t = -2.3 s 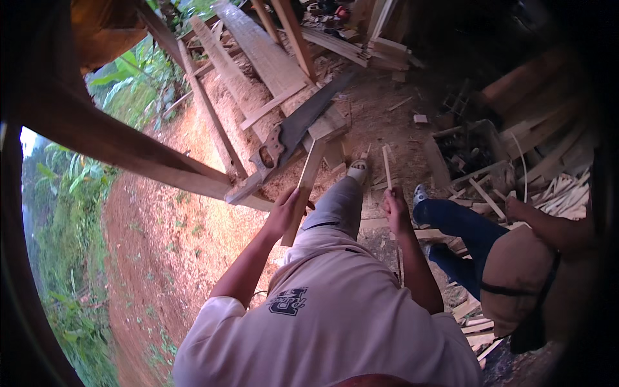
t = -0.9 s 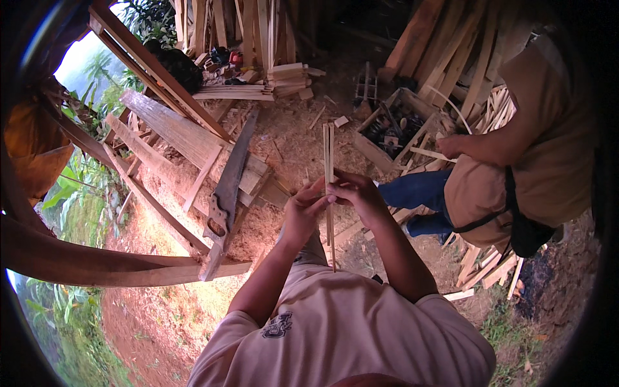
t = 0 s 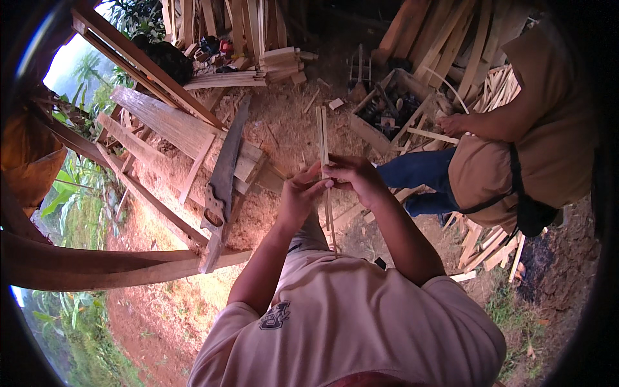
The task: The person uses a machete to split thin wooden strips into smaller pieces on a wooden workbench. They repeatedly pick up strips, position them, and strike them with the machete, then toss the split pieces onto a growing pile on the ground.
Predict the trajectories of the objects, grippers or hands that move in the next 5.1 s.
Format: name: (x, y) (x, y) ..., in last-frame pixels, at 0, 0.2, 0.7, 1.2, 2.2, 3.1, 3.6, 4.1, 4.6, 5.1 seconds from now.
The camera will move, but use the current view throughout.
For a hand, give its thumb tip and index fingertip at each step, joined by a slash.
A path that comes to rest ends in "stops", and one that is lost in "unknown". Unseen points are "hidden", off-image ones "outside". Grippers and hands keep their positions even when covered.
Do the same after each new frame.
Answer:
pair of thin pale wooden strips: (325, 174) (328, 172) (322, 171) (286, 168) (307, 189) (315, 227) (307, 227) (303, 229) (304, 231) (279, 236)
left hand: (329, 181)/(325, 162) (331, 181)/(327, 163) (325, 173)/(324, 161) (280, 162)/(284, 159) (307, 211)/(297, 184) (303, 219)/(307, 208) (277, 233)/(268, 226) (280, 245)/(270, 238) (283, 253)/(272, 246) (267, 256)/(255, 259)
right hand: (328, 170)/(322, 159) (331, 168)/(325, 159) (318, 168)/(318, 162) (324, 217)/(332, 191) (344, 212)/(350, 207) (354, 246)/(357, 246) (349, 232)/(343, 204) (343, 226)/(327, 211) (345, 224)/(329, 212) (291, 213)/(281, 195)

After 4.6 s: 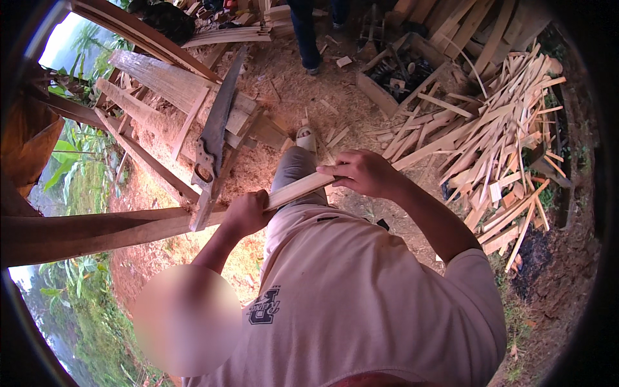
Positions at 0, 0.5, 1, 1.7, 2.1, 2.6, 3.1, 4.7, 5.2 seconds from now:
hand saw with wooden handle: (216, 124) (216, 124) (222, 128) (288, 70) (301, 82) (296, 104) (297, 94) (317, 97) (301, 90)
pair of thin pale wooden strips: (295, 190) (269, 193) (275, 227) (240, 157) (237, 107) (240, 109) (268, 102) (305, 85) (286, 84)
left hand: (273, 211)/(261, 204) (257, 214)/(245, 217) (278, 245)/(266, 258) (231, 181)/(214, 185) (228, 122)/(213, 124) (229, 129)/(216, 135) (255, 125)/(237, 131) (295, 111)/(296, 88) (282, 108)/(280, 89)
right hand: (339, 185)/(322, 170) (281, 169)/(271, 149) (209, 189)/(209, 179) (316, 90)/(317, 95) (319, 113)/(321, 117) (311, 145)/(319, 148) (300, 84)/(303, 90) (302, 94)/(303, 98) (287, 90)/(287, 94)

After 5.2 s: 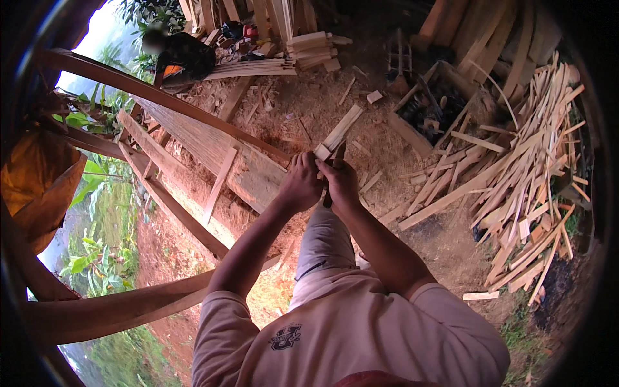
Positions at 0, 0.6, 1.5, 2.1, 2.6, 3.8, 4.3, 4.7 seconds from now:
hand saw with wooden handle: (339, 158) (389, 200) (384, 153) (301, 138) (301, 141) (455, 239) (457, 265) (451, 254)
pair of thin pale wooden strips: (322, 152) (278, 161) (284, 165) (282, 171) (281, 171) (280, 167) (274, 176) (267, 181)
left hand: (319, 180)/(316, 158) (291, 159)/(281, 150) (300, 161)/(287, 154) (301, 160)/(288, 156) (300, 160)/(288, 156) (292, 163)/(285, 152) (287, 173)/(274, 155) (253, 166)/(237, 156)
right hand: (324, 162)/(324, 165) (387, 218)/(389, 221) (396, 194)/(397, 195) (317, 154)/(320, 163) (317, 165)/(321, 174) (456, 295)/(451, 305) (461, 284)/(458, 294) (459, 278)/(455, 288)

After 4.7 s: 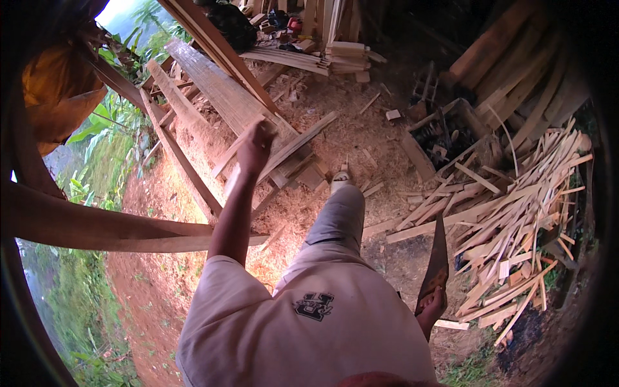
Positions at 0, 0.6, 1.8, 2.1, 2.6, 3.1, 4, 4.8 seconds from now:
hand saw with wooden handle: (436, 263) (429, 252) (317, 122) (311, 125) (322, 138) (339, 161) (340, 164) (360, 193)
left hand: (276, 134)/(265, 122) (295, 146)/(290, 138) (311, 137)/(307, 139) stops
right hand: (440, 288)/(435, 297) (429, 282)/(423, 289) (329, 153)/(336, 160) (329, 150)/(333, 158) (342, 171)/(343, 176) (360, 197)/(363, 200) (360, 203)/(364, 205) (382, 239)/(387, 244)

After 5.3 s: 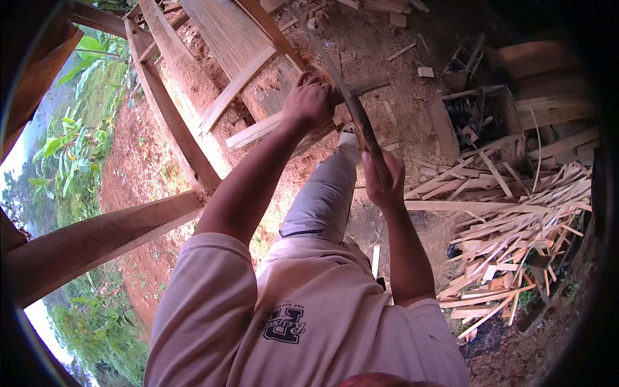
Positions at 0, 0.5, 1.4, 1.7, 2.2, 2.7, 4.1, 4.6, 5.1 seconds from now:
hand saw with wooden handle: (351, 102) (390, 200) (360, 131) (382, 198) (345, 96) (381, 196) (383, 179) (344, 91) (378, 201)
right hand: (367, 159)/(369, 164) (401, 277)/(402, 279) (373, 192)/(376, 200) (391, 275)/(392, 282) (351, 139)/(357, 148) (387, 267)/(391, 273) (393, 255)/(397, 263) (350, 135)/(357, 147) (380, 260)/(383, 267)

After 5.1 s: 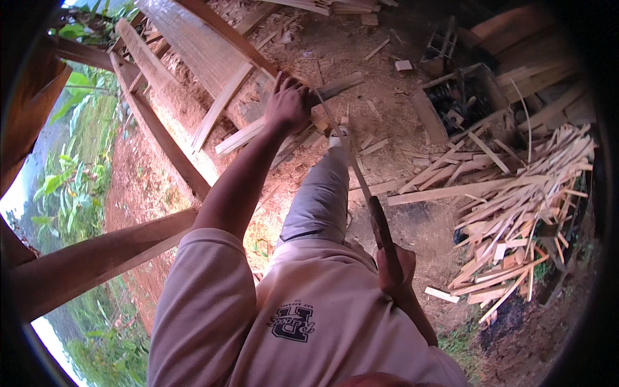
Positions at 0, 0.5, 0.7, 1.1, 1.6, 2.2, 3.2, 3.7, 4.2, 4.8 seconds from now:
hand saw with wooden handle: (368, 192) (363, 163) (364, 158) (365, 148) (355, 132) (317, 83) (352, 148) (356, 134) (356, 131) (354, 118)
left hand: (312, 93)/(309, 95) (312, 94)/(305, 96) (313, 93)/(305, 96) (313, 92)/(304, 97) (310, 93)/(302, 97) (312, 97)/(304, 97) (312, 91)/(308, 88) (314, 87)/(308, 90) (315, 84)/(307, 91) (317, 80)/(306, 95)
right hand: (378, 249)/(382, 256) (383, 237)/(387, 244) (391, 230)/(394, 237) (399, 216)/(404, 225) (388, 196)/(393, 206) (331, 121)/(339, 131) (370, 208)/(375, 217) (381, 194)/(387, 205) (379, 194)/(384, 205) (384, 180)/(389, 191)

